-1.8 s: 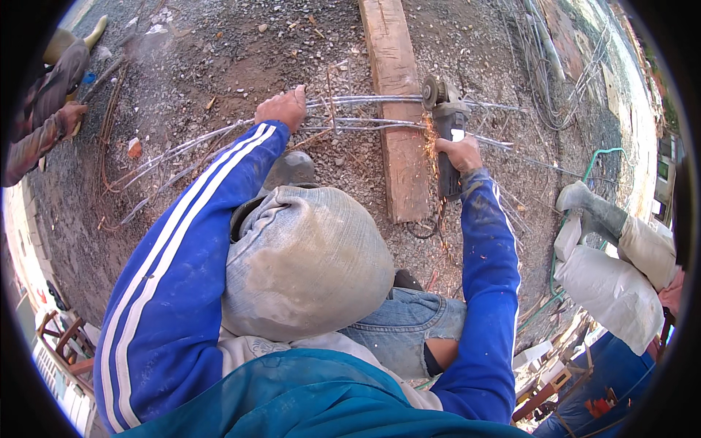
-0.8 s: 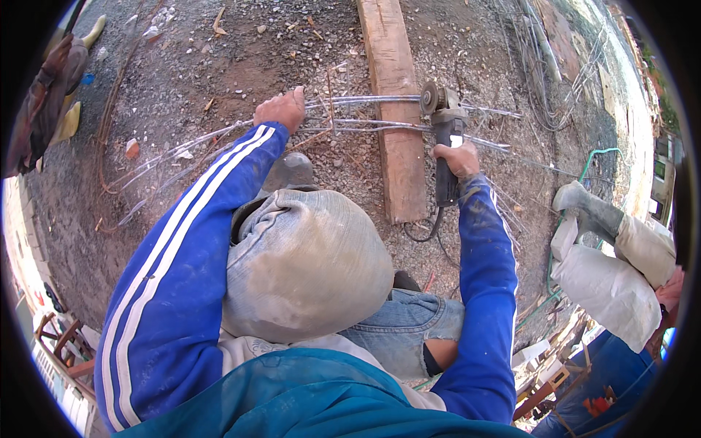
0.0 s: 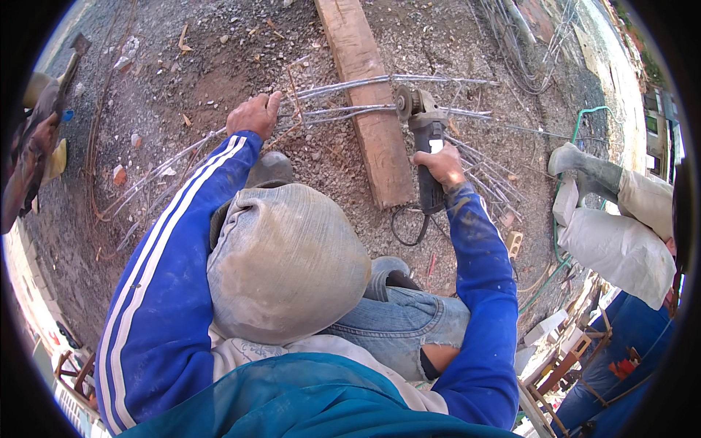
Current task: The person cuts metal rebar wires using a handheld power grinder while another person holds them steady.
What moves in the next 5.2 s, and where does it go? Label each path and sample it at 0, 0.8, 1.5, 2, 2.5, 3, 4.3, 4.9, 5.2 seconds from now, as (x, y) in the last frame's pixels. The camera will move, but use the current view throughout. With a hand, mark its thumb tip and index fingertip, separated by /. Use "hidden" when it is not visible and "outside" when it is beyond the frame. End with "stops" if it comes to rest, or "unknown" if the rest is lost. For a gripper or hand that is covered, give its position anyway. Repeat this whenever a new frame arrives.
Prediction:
dark grey angle grinder: (428, 142) (448, 139) (436, 143) (438, 147) (435, 143) (435, 139) (436, 143) (440, 135) (438, 137)
right hand: (417, 158)/(428, 152) (433, 153)/(439, 152) (425, 158)/(435, 154) (422, 159)/(435, 154) (423, 156)/(434, 154) (426, 155)/(432, 155) (424, 159)/(436, 154) (430, 150)/(437, 151) (427, 153)/(435, 151)

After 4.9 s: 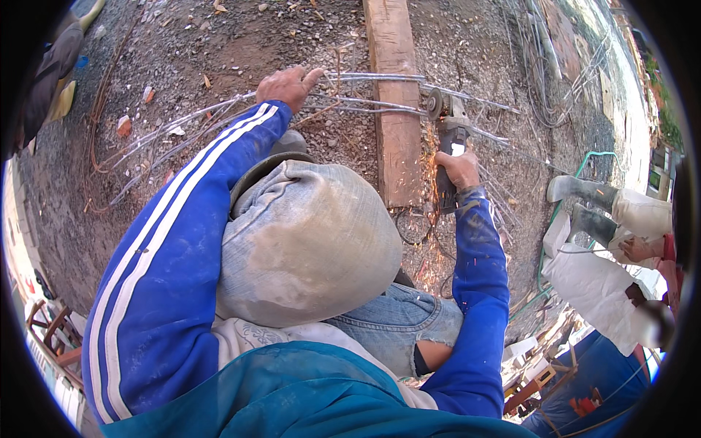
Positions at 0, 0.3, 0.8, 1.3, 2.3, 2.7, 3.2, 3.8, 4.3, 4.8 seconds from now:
dark grey angle grinder: (451, 145) (449, 147) (443, 150) (446, 149) (444, 152) (444, 153) (443, 168) (478, 173) (478, 165) (521, 181)
tied bundle of rebar wires: (334, 91) (333, 90) (328, 91) (332, 91) (331, 91) (331, 91) (335, 91) (276, 95) (285, 92) (302, 22)
left hand: (317, 73)/(298, 80) (317, 73)/(297, 80) (316, 72)/(296, 80) (317, 74)/(297, 80) (317, 73)/(297, 79) (317, 73)/(297, 80) (318, 73)/(297, 81) (235, 111)/(223, 72) (172, 155)/(163, 122) (208, 87)/(202, 69)
right hand: (439, 157)/(445, 159) (436, 160)/(443, 160) (431, 164)/(444, 161) (431, 162)/(445, 161) (430, 164)/(441, 164) (431, 164)/(439, 163) (433, 177)/(440, 178) (462, 183)/(467, 181) (463, 173)/(466, 172) (502, 184)/(503, 184)

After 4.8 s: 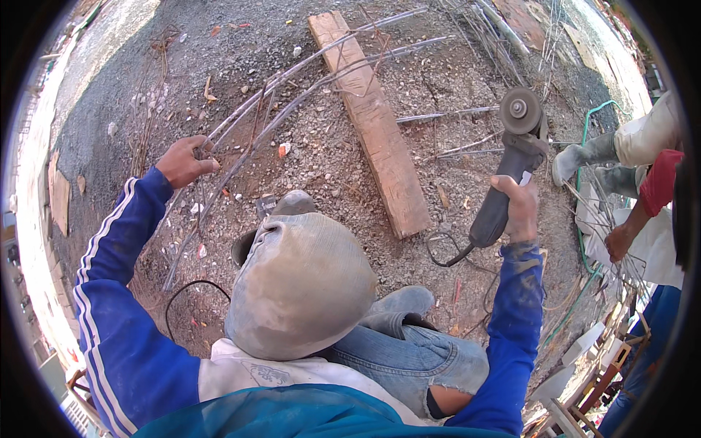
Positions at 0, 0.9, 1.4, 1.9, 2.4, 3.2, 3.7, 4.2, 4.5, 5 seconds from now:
dark grey angle grinder: (513, 166) (520, 184) (525, 189) (543, 191) (523, 187) (521, 189) (521, 180) (474, 164) (471, 163) (512, 203)
tied bundle of rebar wires: (274, 96) (334, 138) (326, 144) (279, 81) (354, 146) (344, 127) (351, 137) (351, 151) (355, 154) (345, 134)
left hand: (215, 168)/(207, 154) (294, 205)/(287, 194) (291, 206)/(278, 201) (235, 134)/(218, 132) (327, 171)/(311, 157) (296, 183)/(274, 168) (308, 186)/(293, 166) (318, 186)/(313, 166) (321, 188)/(315, 165) (281, 186)/(277, 152)
right hand: (495, 177)/(497, 177) (503, 197)/(506, 193) (509, 202)/(513, 196) (529, 202)/(531, 198) (506, 202)/(509, 195) (506, 201)/(510, 194) (505, 195)/(508, 189) (460, 182)/(466, 174) (458, 178)/(463, 173) (496, 213)/(500, 208)

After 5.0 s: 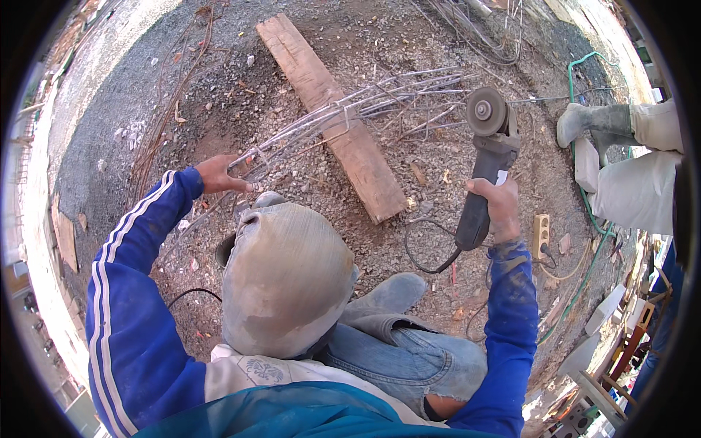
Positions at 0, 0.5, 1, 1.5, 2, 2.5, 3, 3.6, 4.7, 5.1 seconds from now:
dark grey angle grinder: (487, 168) (491, 168) (502, 171) (508, 174) (483, 157) (406, 134) (364, 121) (353, 129) (480, 138) (479, 134)
tied bundle of rebar wires: (302, 129) (301, 138) (311, 111) (317, 109) (319, 112) (305, 126) (300, 133) (298, 135) (317, 113) (305, 125)
left hand: (246, 190)/(241, 159) (302, 174)/(285, 168) (319, 110)/(302, 117) (334, 103)/(313, 112) (327, 98)/(304, 95) (295, 127)/(279, 115) (261, 137)/(256, 146) (262, 137)/(256, 146) (330, 96)/(326, 100) (279, 110)/(263, 114)
right hand: (470, 181)/(475, 175) (479, 180)/(481, 179) (487, 182)/(491, 179) (493, 185)/(496, 179) (468, 173)/(472, 168) (394, 149)/(398, 151) (346, 128)/(356, 134) (336, 130)/(344, 138) (466, 138)/(464, 144) (465, 140)/(466, 143)

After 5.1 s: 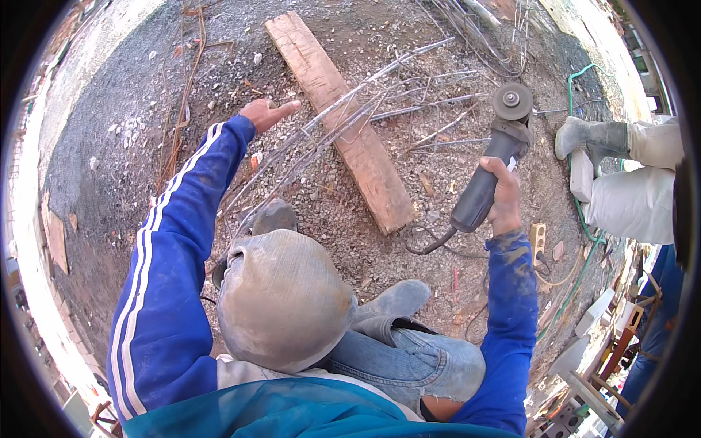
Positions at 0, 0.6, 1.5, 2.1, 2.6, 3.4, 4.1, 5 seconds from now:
dark grey angle grinder: (498, 153) (422, 122) (407, 114) (412, 109) (402, 87) (404, 87) (410, 92) (530, 150)
tied bundle of rebar wires: (320, 129) (327, 145) (330, 149) (333, 150) (335, 148) (335, 150) (332, 148) (327, 121)
left hand: (295, 113)/(276, 116) (313, 179)/(284, 168) (316, 179)/(291, 170) (318, 178)/(295, 170) (319, 178)/(297, 170) (320, 179)/(298, 170) (320, 178)/(296, 167) (356, 101)/(332, 89)
right hand: (485, 159)/(484, 161) (408, 134)/(414, 139) (396, 129)/(416, 133) (401, 126)/(427, 119) (409, 110)/(425, 85) (413, 108)/(425, 83) (422, 114)/(434, 89) (523, 143)/(518, 148)

